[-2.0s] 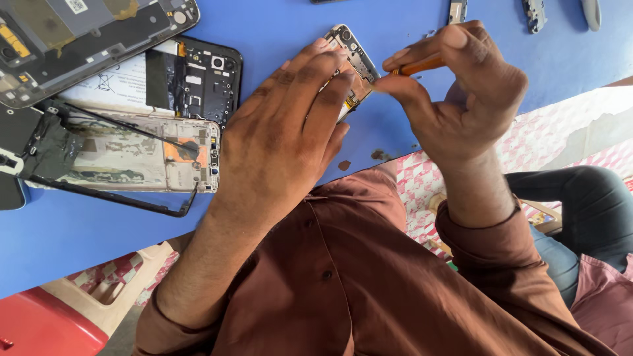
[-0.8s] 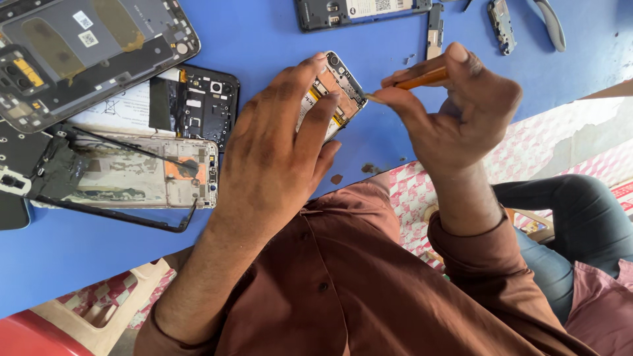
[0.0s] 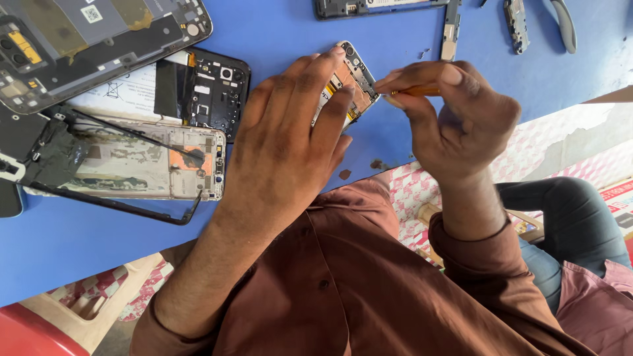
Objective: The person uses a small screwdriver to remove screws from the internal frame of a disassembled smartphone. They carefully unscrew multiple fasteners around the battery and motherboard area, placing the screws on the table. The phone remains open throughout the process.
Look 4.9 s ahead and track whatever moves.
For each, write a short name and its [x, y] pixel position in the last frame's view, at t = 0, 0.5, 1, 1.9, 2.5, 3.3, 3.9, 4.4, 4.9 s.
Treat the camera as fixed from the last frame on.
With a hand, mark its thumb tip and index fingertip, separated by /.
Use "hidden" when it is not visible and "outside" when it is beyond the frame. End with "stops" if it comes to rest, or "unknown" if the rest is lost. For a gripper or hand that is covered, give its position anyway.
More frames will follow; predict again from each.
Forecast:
orange precision screwdriver: [423, 90] [436, 84] [442, 77] [422, 87] [423, 87] [429, 73] [505, 70] [479, 115] [460, 109]
opened Oppo smartphone with white battery: [324, 104] [325, 103] [328, 103] [328, 102] [333, 96] [349, 106] [366, 119] [352, 132] [356, 124]
left hand: [343, 139]/[343, 88] [345, 137]/[342, 91] [351, 139]/[344, 89] [350, 138]/[344, 91] [350, 135]/[341, 87] [360, 138]/[350, 77] [366, 140]/[359, 93] [362, 147]/[342, 99] [368, 146]/[349, 94]
right hand: [382, 122]/[453, 62] [412, 83]/[489, 44] [409, 79]/[478, 29] [392, 80]/[435, 47] [396, 78]/[421, 56] [411, 75]/[463, 37] [453, 73]/outside [466, 90]/[512, 51] [468, 91]/[528, 38]

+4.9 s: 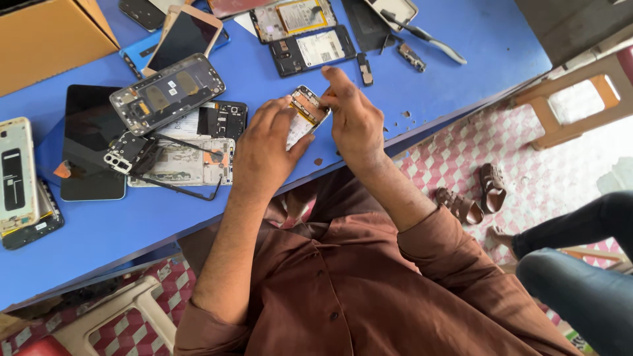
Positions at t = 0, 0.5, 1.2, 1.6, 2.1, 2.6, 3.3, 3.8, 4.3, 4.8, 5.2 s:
orange precision screwdriver: [329, 97] [410, 64] [398, 86] [397, 93] [401, 91] [387, 91] [375, 94] [373, 95] [373, 96] [371, 95] [367, 95]
left hand: [312, 139]/[291, 112] [309, 140]/[294, 108] [316, 143]/[301, 118] [317, 149]/[302, 123] [317, 146]/[302, 122] [331, 132]/[319, 109] [333, 121]/[315, 116] [330, 121]/[314, 114] [329, 120]/[314, 114] [325, 121]/[317, 118] [325, 121]/[317, 119]
right hand: [337, 91]/[328, 59] [397, 61]/[443, 35] [387, 85]/[423, 62] [387, 92]/[427, 66] [393, 92]/[431, 66] [373, 87]/[418, 61] [363, 90]/[408, 61] [359, 90]/[406, 60] [362, 95]/[404, 66] [358, 94]/[402, 66] [357, 98]/[393, 68]

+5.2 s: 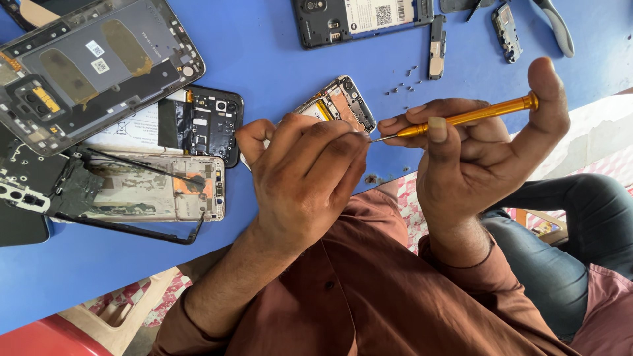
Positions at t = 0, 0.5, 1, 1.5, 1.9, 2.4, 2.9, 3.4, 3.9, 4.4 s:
orange precision screwdriver: [459, 119] [459, 122] [456, 125] [441, 161] [434, 162] [447, 139] [451, 126] [450, 125] [444, 122] [443, 122]
left hand: [369, 143]/[357, 143] [365, 143]/[357, 145] [366, 143]/[356, 146] [359, 143]/[351, 143] [359, 140]/[352, 138] [366, 134]/[357, 132] [363, 136]/[362, 127] [365, 136]/[362, 129] stops
right hand: [439, 118]/[533, 86] [440, 121]/[536, 93] [436, 123]/[535, 98] [415, 146]/[489, 147] [424, 146]/[459, 146] [427, 135]/[500, 118] [435, 124]/[508, 104] [438, 122]/[510, 94] [437, 118]/[506, 86] [436, 118]/[504, 86]

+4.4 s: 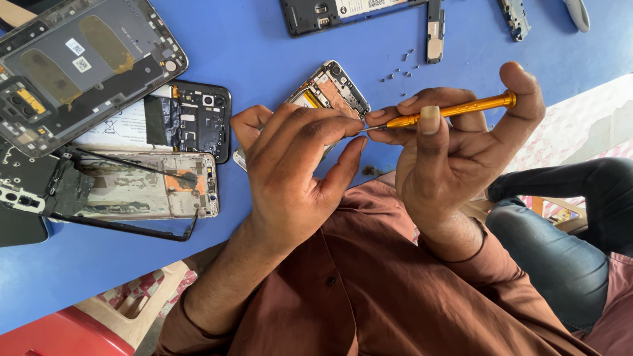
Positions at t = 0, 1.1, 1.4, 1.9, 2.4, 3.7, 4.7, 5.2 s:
orange precision screwdriver: [441, 113] [478, 99] [475, 87] [449, 84] [468, 71] [452, 67] [386, 86] [386, 77]
opened Oppo smartphone with white battery: [304, 118] [304, 118] [310, 130] [311, 142] [317, 140] [317, 141] [303, 149] [298, 149]
left hand: [367, 138]/[355, 126] [363, 152]/[329, 115] [313, 166]/[265, 132] [323, 170]/[288, 137] [314, 176]/[293, 136] [313, 178]/[292, 140] [307, 179]/[281, 147] [304, 174]/[276, 146]
right hand: [433, 108]/[506, 72] [468, 90]/[585, 64] [449, 91]/[588, 65] [424, 87]/[543, 62] [442, 72]/[568, 67] [425, 63]/[518, 46] [367, 90]/[402, 55] [353, 84]/[408, 47]

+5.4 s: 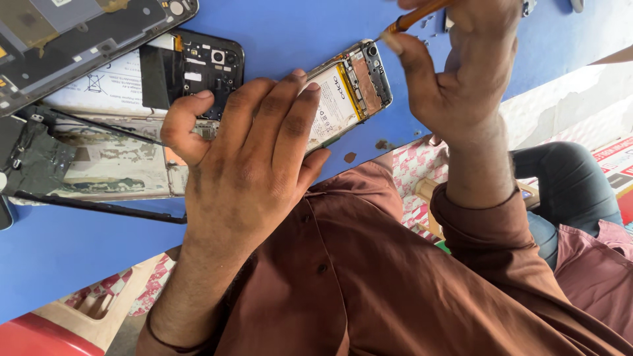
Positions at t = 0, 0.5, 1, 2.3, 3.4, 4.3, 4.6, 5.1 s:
orange precision screwdriver: [417, 14] [422, 26] [426, 13] [435, 6] [431, 18] hidden hidden outside
opened Oppo smartphone with white battery: [321, 105] [323, 109] [322, 102] [323, 101] [324, 100] [334, 107] [341, 103] [326, 101]
left hand: [318, 141]/[301, 97] [320, 141]/[301, 97] [319, 141]/[300, 96] [319, 143]/[303, 90] [322, 139]/[310, 85] [315, 142]/[302, 99] [329, 144]/[318, 97] [328, 139]/[311, 87]
right hand: [384, 32]/outside [370, 33]/outside [389, 31]/outside [393, 29]/outside [404, 21]/outside [390, 42]/outside [387, 41]/outside [394, 7]/outside

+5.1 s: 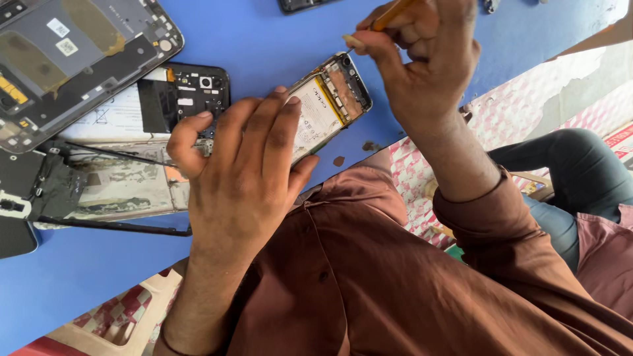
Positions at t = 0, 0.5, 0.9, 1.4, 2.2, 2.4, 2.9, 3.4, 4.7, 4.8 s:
orange precision screwdriver: [390, 15] [479, 11] [480, 22] [458, 32] [453, 33] [461, 34] [455, 58] [443, 66] [449, 76] [449, 76]
opened Oppo smartphone with white battery: [307, 117] [304, 112] [311, 110] [315, 106] [313, 106] [313, 108] [290, 97] stops
left hand: [315, 151]/[290, 107] [313, 152]/[285, 102] [319, 149]/[290, 98] [318, 151]/[288, 96] [317, 151]/[287, 98] [323, 154]/[287, 102] [366, 134]/[349, 99] [361, 130]/[346, 109] [345, 124]/[343, 121] [345, 123]/[343, 120]
right hand: [358, 26]/outside [486, 4]/outside [459, 23]/outside [444, 37]/outside [444, 38]/outside [453, 38]/outside [428, 61]/[521, 4] [418, 72]/[492, 19] [415, 93]/[512, 43] [415, 87]/[527, 37]

